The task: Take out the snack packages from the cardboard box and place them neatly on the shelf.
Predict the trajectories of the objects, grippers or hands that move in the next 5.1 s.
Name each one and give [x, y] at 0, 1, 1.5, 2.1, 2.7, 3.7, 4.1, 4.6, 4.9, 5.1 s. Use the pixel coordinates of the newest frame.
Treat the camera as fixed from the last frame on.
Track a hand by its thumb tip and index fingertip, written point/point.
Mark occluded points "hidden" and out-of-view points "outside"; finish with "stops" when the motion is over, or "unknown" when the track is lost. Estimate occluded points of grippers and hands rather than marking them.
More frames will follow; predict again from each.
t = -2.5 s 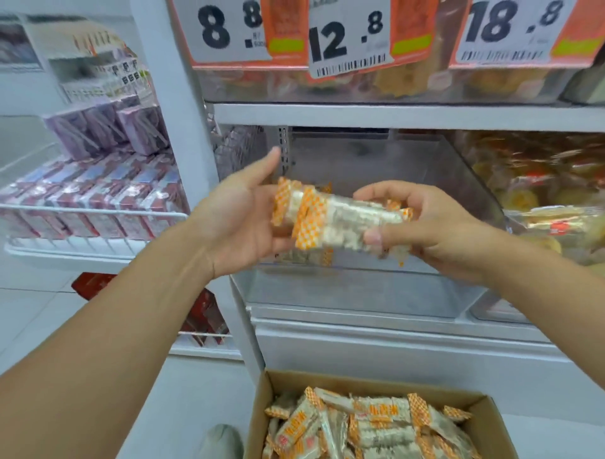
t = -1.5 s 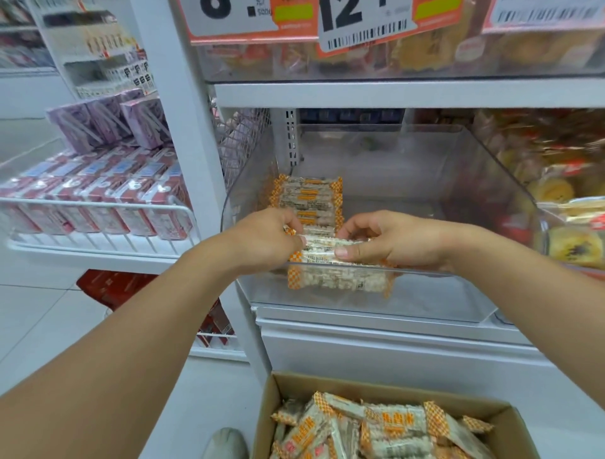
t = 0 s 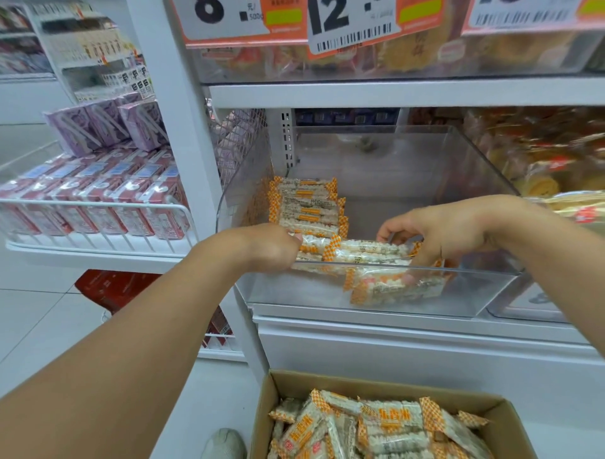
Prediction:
bunch of orange-and-white snack packs: [376, 269] [327, 276] [297, 281] [300, 275] [297, 282] [284, 284] [290, 285] stops
left hand: [275, 231]/[280, 215] [297, 230]/[283, 260] [291, 244]/[297, 236] [297, 239]/[297, 251] [294, 246]/[300, 249] [292, 250]/[284, 263] [296, 240]/[295, 248] [290, 238]/[285, 255] [332, 228]/[322, 227] [368, 436]/[346, 404]
right hand: [405, 288]/[377, 254] [337, 242]/[354, 257] [311, 265]/[329, 269] [337, 157]/[344, 180] [310, 212]/[339, 276] [309, 215]/[316, 278] [314, 172]/[308, 208] [313, 152]/[302, 196] [390, 199]/[376, 215] [384, 421]/[392, 414]

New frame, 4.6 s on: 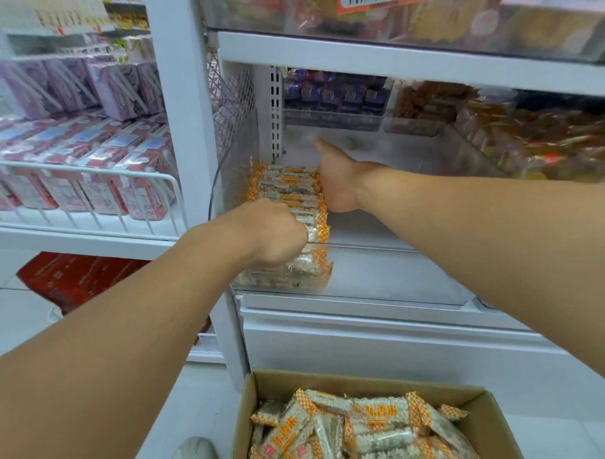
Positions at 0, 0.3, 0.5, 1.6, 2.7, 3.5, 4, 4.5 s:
bunch of orange-and-white snack packs: hidden hidden hidden outside outside [460, 298] [381, 174] [352, 187]
left hand: [288, 223]/[280, 241] [344, 207]/[329, 209] [367, 433]/[341, 401] outside outside outside/[479, 295] [307, 208]/[293, 229] [308, 214]/[290, 240]
right hand: [310, 137]/[295, 184] [406, 179]/[389, 196] [379, 416]/[385, 409] outside [425, 433]/[410, 455] [530, 333]/[467, 251] [374, 181]/[389, 163] [355, 198]/[352, 166]

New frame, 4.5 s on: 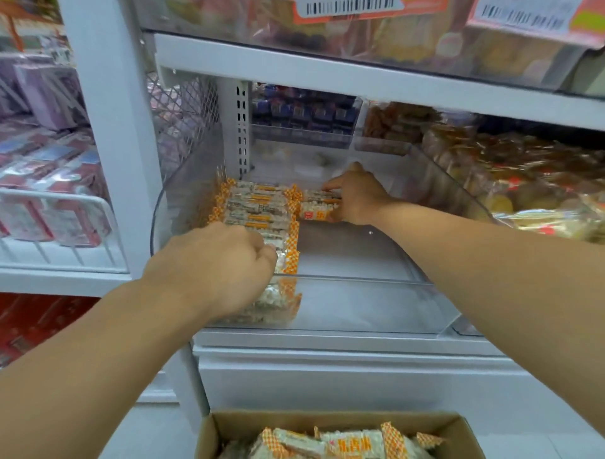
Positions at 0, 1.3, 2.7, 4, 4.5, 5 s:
left hand: [270, 239]/[251, 269] outside outside outside outside outside
right hand: [325, 217]/[321, 184] outside outside outside outside/[422, 455] outside

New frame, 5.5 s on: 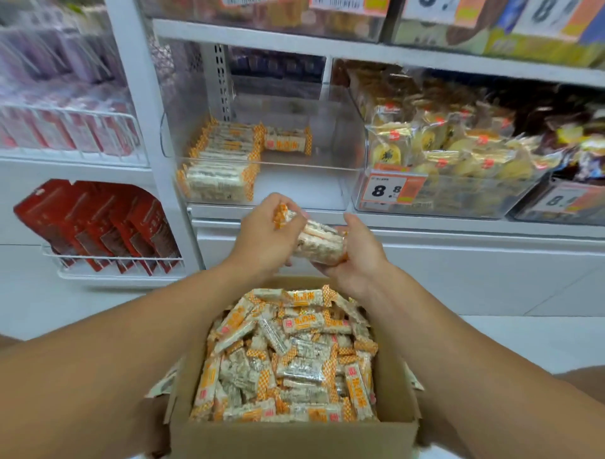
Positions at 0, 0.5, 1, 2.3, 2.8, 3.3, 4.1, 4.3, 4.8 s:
bunch of orange-and-white snack packs: [314, 237] [301, 140] [287, 153] [290, 156] [287, 152] stops
bunch of orange-and-white snack packs: hidden hidden hidden hidden hidden [290, 375] [289, 364] [290, 361] [285, 336]
left hand: [304, 204]/[298, 208] [260, 93]/[255, 95] [240, 146]/[226, 166] [236, 146]/[225, 165] [291, 242]/[279, 242] [230, 398]/[251, 362] [284, 366]/[261, 349] [274, 357]/[275, 367] [287, 323]/[288, 334]
right hand: [336, 211]/[323, 227] [288, 146]/[288, 118] [280, 157]/[275, 124] [285, 154]/[287, 131] [292, 250]/[306, 270] [299, 409]/[318, 354] [301, 380]/[320, 354] [285, 383]/[316, 372] [290, 349]/[302, 343]

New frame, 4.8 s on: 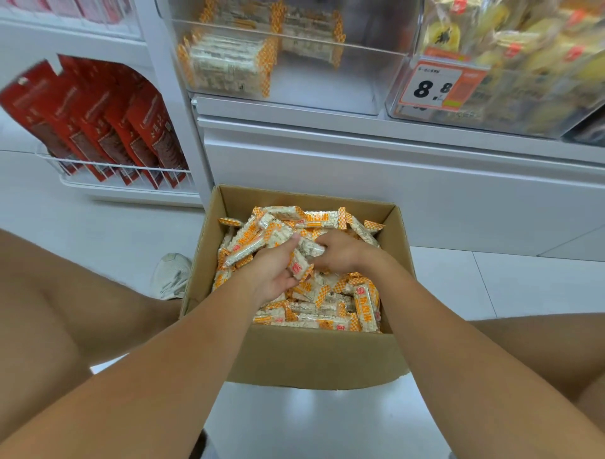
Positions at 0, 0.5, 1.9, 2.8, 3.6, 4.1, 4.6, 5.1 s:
bunch of orange-and-white snack packs: [298, 252] [321, 157] outside [304, 57] [302, 55] [305, 60] stops
left hand: [301, 238]/[301, 251] [343, 156]/[354, 157] outside [244, 7]/[226, 38] [248, 9]/[225, 39] [303, 205]/[304, 186] [262, 322]/[227, 270] [264, 255]/[265, 235]
right hand: [303, 263]/[316, 259] [354, 187]/[332, 157] outside [307, 68]/[313, 13] [308, 67]/[319, 9] [302, 188]/[318, 199] [303, 312]/[324, 288] [341, 262]/[359, 260]

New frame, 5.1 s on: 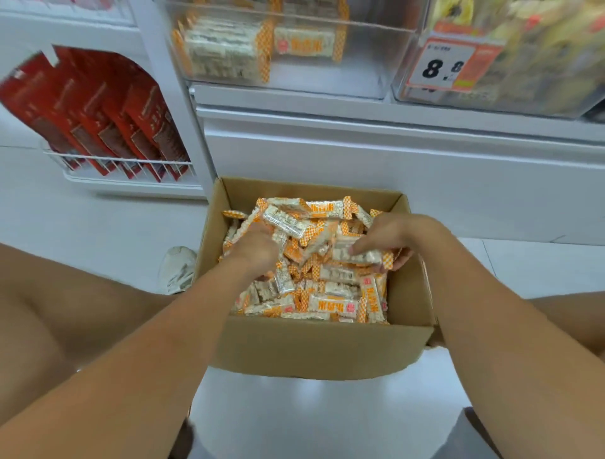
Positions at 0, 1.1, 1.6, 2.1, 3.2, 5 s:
bunch of orange-and-white snack packs: [352, 252] outside outside outside [308, 35] [315, 52]
left hand: [269, 249]/[269, 227] outside unknown
right hand: [347, 254]/[366, 252] [337, 24]/[349, 16] [334, 61]/outside [334, 9]/outside [302, 68]/[311, 24] [320, 240]/[324, 246]

